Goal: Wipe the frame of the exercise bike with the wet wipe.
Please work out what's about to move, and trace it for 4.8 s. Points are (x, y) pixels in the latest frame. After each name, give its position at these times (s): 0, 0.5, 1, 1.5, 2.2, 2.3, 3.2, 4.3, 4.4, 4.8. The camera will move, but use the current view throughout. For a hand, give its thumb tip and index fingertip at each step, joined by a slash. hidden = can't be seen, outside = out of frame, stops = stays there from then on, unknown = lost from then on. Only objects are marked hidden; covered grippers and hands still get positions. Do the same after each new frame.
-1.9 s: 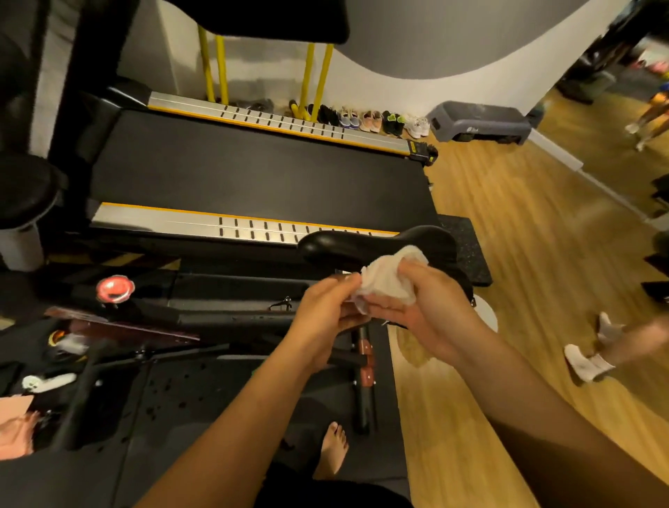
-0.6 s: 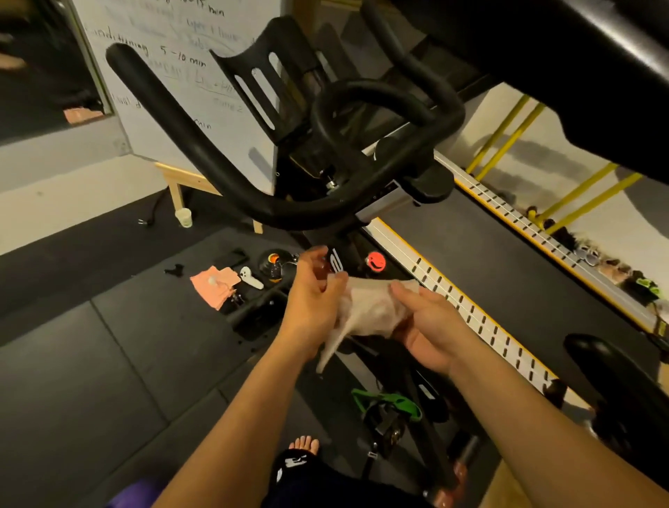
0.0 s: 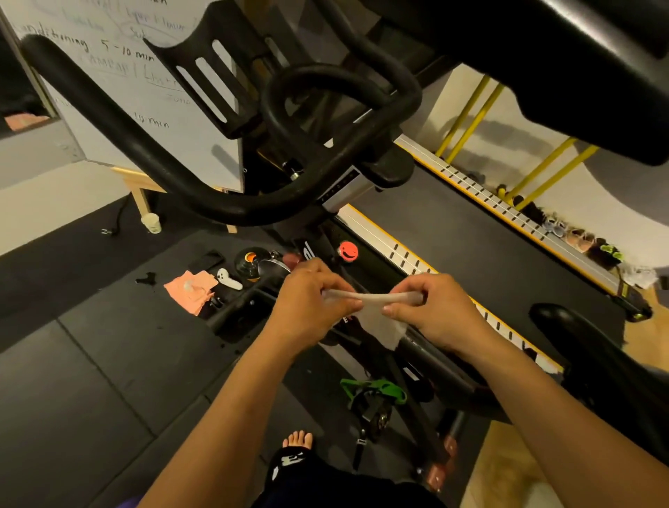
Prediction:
white wet wipe: (374, 304) (343, 308) (314, 273) (341, 185) (329, 185) (327, 185) (290, 213) (269, 226) (273, 230) (339, 273)
left hand: (361, 299)/(358, 290) (310, 277)/(345, 284) (290, 268)/(302, 253) (366, 180)/(350, 163) unknown
right hand: (379, 305)/(384, 296) (351, 264)/(349, 261) (366, 155)/(360, 133) (359, 167)/(340, 126) (354, 181)/(340, 125) (353, 186)/(338, 127) (356, 181)/(339, 126) (358, 182)/(343, 130) (356, 180)/(343, 129) (360, 175)/(347, 123)

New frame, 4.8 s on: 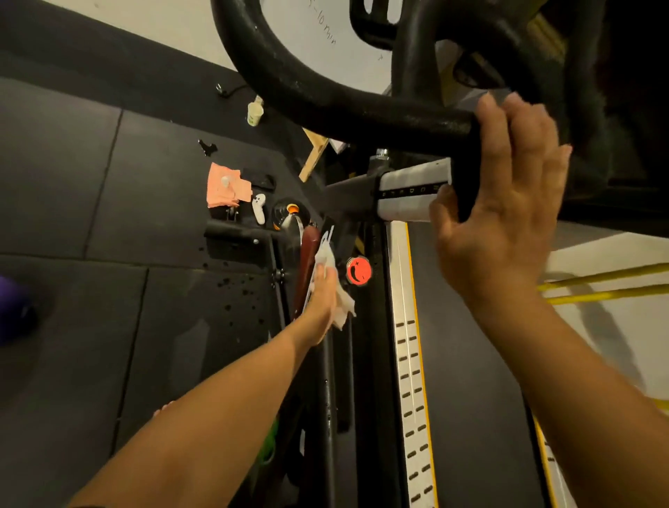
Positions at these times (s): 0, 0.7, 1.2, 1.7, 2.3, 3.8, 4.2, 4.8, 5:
white wet wipe: (332, 283) (311, 413) (257, 504) (204, 449) (276, 296) (318, 245) (306, 327) (311, 346) (326, 485)
left hand: (327, 263)/(322, 261) (284, 353)/(329, 374) (231, 463)/(247, 461) (185, 387)/(185, 317) (273, 295)/(281, 291) (326, 268)/(334, 244) (309, 357)/(327, 334) (324, 401)/(336, 379) outside
right hand: (447, 186)/(496, 100) (375, 410)/(335, 380) outside/(316, 483) (224, 435)/(211, 422) (318, 381)/(355, 374) (317, 412)/(342, 400) (325, 436)/(342, 417) (324, 504)/(351, 496) outside

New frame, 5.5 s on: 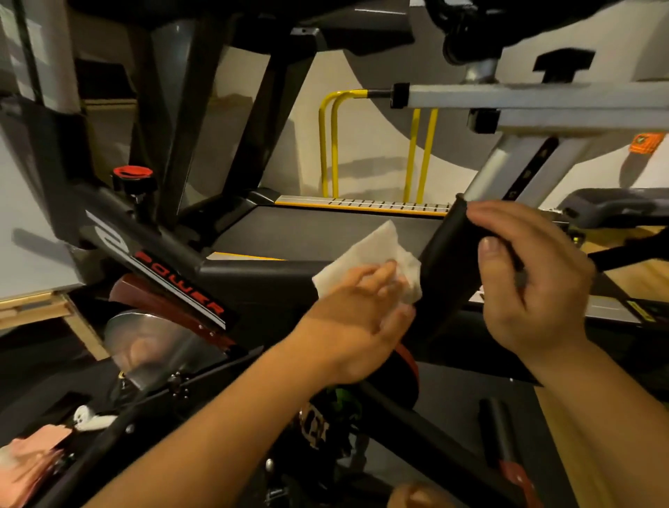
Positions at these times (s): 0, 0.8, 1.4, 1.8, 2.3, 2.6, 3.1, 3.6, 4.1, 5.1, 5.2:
white wet wipe: (368, 267) (181, 255) (123, 243) (151, 258) (190, 303) (267, 327) (289, 272) (446, 237) (480, 228) (479, 233) (461, 298)
left hand: (407, 300)/(408, 263) (159, 247)/(115, 244) (132, 252)/(116, 240) (170, 261)/(137, 248) (224, 295)/(182, 294) (304, 344)/(270, 310) (302, 312)/(318, 278) (459, 320)/(491, 285) (495, 292)/(529, 254) (446, 259)/(451, 230) (429, 250)/(438, 229)
right hand: (491, 233)/(475, 209) (288, 288)/(280, 272) (285, 286)/(285, 272) (284, 286)/(281, 275) (277, 288)/(277, 278) (274, 280)/(272, 273) (356, 257)/(333, 256) (447, 267)/(430, 246) (492, 284)/(501, 246) (497, 244)/(495, 212) (462, 308)/(449, 279)

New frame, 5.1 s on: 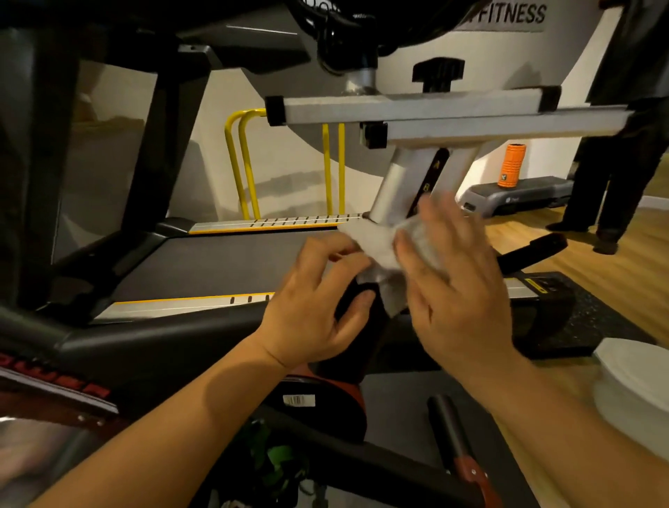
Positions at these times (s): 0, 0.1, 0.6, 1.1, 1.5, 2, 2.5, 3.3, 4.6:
white wet wipe: (392, 251) (387, 321) (350, 355) (393, 365) (355, 373) (350, 332) (321, 330) (176, 370) (116, 421)
left hand: (364, 284)/(363, 253) (345, 278)/(350, 253) (355, 296)/(346, 279) (348, 275)/(345, 298) (336, 264)/(345, 291) (327, 386)/(325, 315) (310, 474)/(301, 399) (164, 402)/(169, 383) (157, 410)/(125, 404)
right hand: (411, 261)/(403, 227) (390, 331)/(372, 303) (383, 361)/(368, 339) (381, 355)/(369, 368) (368, 368)/(367, 356) (367, 323)/(365, 312) (341, 333)/(340, 328) (189, 351)/(188, 359) (71, 367)/(87, 328)

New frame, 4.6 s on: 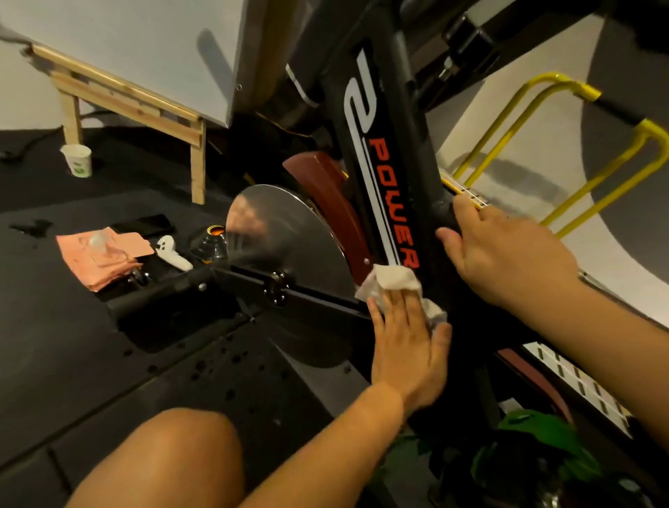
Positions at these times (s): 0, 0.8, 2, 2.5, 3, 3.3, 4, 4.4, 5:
white wet wipe: (397, 290) (378, 263) (432, 267) (459, 350) (401, 264) (434, 323) (418, 315) (421, 331) (420, 330)
black bike pedal with green strap: (523, 471) (523, 471) (523, 471) (523, 471) (523, 471) (523, 471) (516, 498) outside outside
left hand: (448, 318)/(404, 281) (404, 269)/(368, 254) (472, 319)/(448, 263) (472, 381)/(462, 355) (399, 276)/(394, 257) (443, 367)/(450, 328) (432, 367)/(428, 321) (401, 384)/(423, 347) (398, 373)/(421, 343)
right hand: (438, 231)/(458, 205) (442, 223)/(462, 196) (443, 222)/(464, 199) (446, 220)/(464, 197) (455, 281)/(445, 226) (477, 288)/(449, 249) (502, 438)/(468, 462) (481, 439)/(490, 482) (525, 491)/outside

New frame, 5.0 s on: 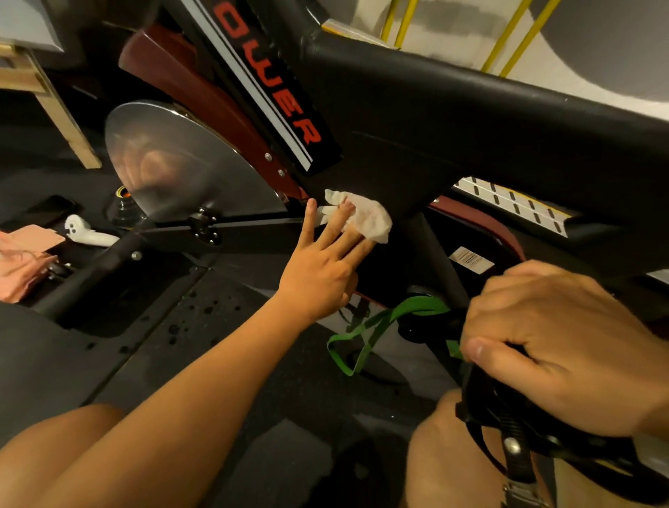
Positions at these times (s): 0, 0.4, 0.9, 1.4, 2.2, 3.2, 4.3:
white wet wipe: (358, 215) (413, 253) (385, 254) (329, 203) (319, 229) (295, 216) (201, 218)
black bike pedal with green strap: (528, 382) (575, 421) (573, 446) (568, 464) hidden hidden hidden
left hand: (348, 265)/(362, 227) (384, 287)/(423, 257) (368, 301)/(393, 263) (373, 241)/(330, 201) (365, 234)/(315, 225) (353, 213)/(296, 196) (215, 212)/(212, 215)
right hand: (460, 327)/(483, 363) (530, 370)/(514, 395) (551, 404)/(512, 395) (471, 268)/(441, 248) (400, 248)/(382, 244) (366, 220)/(363, 219) (324, 257)/(327, 252)

